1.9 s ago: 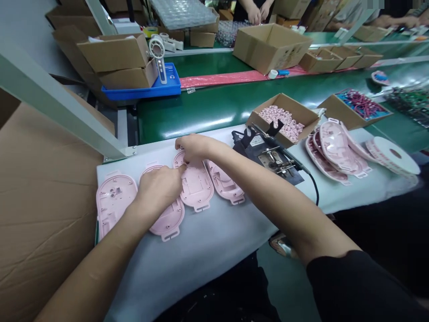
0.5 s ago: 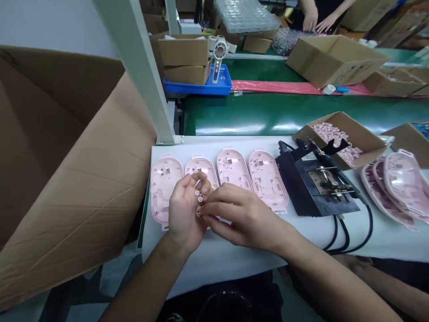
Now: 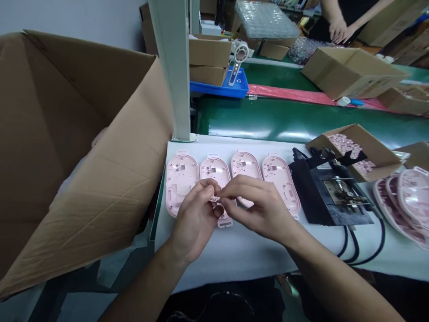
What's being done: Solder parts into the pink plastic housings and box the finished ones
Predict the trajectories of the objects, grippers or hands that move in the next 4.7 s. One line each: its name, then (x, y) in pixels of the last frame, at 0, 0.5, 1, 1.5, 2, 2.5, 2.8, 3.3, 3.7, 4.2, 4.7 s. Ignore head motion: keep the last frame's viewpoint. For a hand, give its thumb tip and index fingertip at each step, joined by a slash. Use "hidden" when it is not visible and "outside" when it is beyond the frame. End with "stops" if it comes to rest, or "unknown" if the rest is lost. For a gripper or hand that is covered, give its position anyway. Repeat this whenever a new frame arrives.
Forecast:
small pink plastic button parts: (214, 200) (223, 199) (232, 204) (233, 203) (232, 207) (230, 205) (228, 204) (228, 203) (193, 188) hidden hidden
left hand: (215, 187)/(216, 186) (219, 203)/(223, 192) (227, 202)/(234, 216) (232, 208)/(233, 216) (232, 210)/(235, 218) (231, 208)/(231, 215) (229, 207)/(231, 215) (228, 212)/(227, 219) (196, 174)/(200, 188) (199, 179)/(208, 173) (201, 179)/(209, 172)
right hand: (223, 203)/(218, 202) (234, 202)/(230, 200) (241, 202)/(238, 198) (241, 211)/(239, 200) (242, 210)/(238, 203) (237, 209)/(240, 206) (236, 211)/(236, 208) (238, 208)/(237, 204) (217, 168)/(217, 175) (212, 159)/(211, 156) (213, 167)/(204, 153)

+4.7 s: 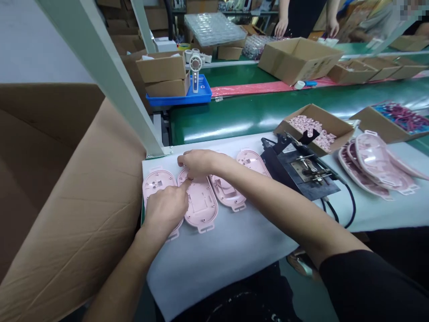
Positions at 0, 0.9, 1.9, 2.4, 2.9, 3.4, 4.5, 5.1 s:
left hand: (179, 192)/(189, 182) (253, 177)/(248, 160) (234, 170)/(238, 169) (232, 172)/(238, 171) (236, 170)/(240, 166) (234, 162)/(237, 159) (149, 210)/(151, 198) (152, 203)/(158, 190)
right hand: (191, 177)/(180, 165) (254, 182)/(241, 175) (248, 157)/(244, 158) (245, 158)/(243, 158) (247, 154)/(237, 150) (239, 148)/(232, 146) (157, 186)/(158, 192) (155, 180)/(149, 176)

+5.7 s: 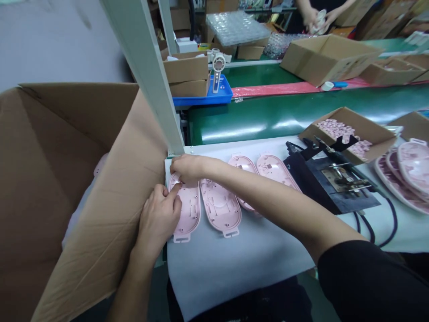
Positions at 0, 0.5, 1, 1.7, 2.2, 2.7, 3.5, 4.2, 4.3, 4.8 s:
soldering iron: (367, 182) (367, 182) (367, 182) (371, 162) (332, 191) (334, 196) (328, 202) (325, 198) (321, 196) (327, 190)
left hand: (175, 196)/(181, 184) (237, 157)/(246, 140) (289, 200)/(295, 191) (267, 199)/(281, 195) unknown
right hand: (184, 181)/(174, 175) (291, 177)/(268, 174) (375, 163)/(362, 147) (428, 171)/(384, 138) (324, 178)/(323, 171) (317, 176)/(318, 175) (305, 185)/(307, 178) (301, 184)/(301, 179) (301, 184)/(301, 180) (304, 179)/(308, 170)

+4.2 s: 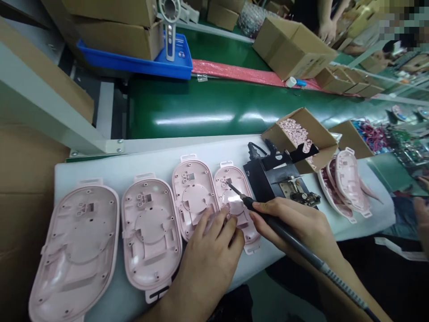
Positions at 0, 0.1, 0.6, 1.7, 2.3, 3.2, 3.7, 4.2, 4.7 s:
soldering iron: (276, 226) (272, 225) (284, 232) (224, 227) (222, 225) (221, 233) (175, 263) (173, 261) (165, 267)
left hand: (238, 240)/(239, 230) (238, 241)/(239, 231) (238, 239)/(241, 228) (200, 256)/(198, 235) (200, 255)/(199, 234) (198, 257)/(199, 238) (171, 286)/(164, 250) (171, 285)/(166, 251) (172, 284)/(168, 251)
right hand: (255, 215)/(255, 211) (254, 215)/(255, 212) (259, 216)/(264, 206) (208, 214)/(213, 217) (207, 215)/(210, 217) (209, 222)/(214, 224) (165, 251)/(168, 254) (163, 250)/(166, 253) (154, 256)/(156, 261)

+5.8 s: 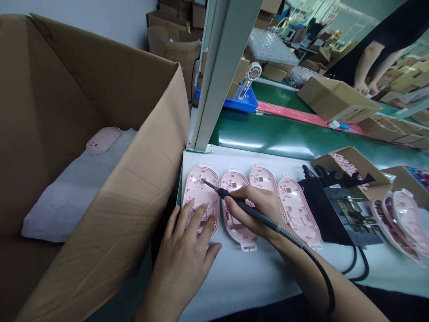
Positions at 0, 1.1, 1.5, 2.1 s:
soldering iron: (243, 206) (245, 213) outside (394, 204)
pink plastic housing: (200, 202) (200, 202) (207, 195) (254, 202)
left hand: (216, 239)/(216, 218) (205, 239)/(218, 219) (215, 229)/(221, 206) (266, 240)/(261, 213)
right hand: (229, 198)/(233, 200) (229, 204)/(232, 203) (402, 196)/(390, 187) (309, 234)/(297, 215)

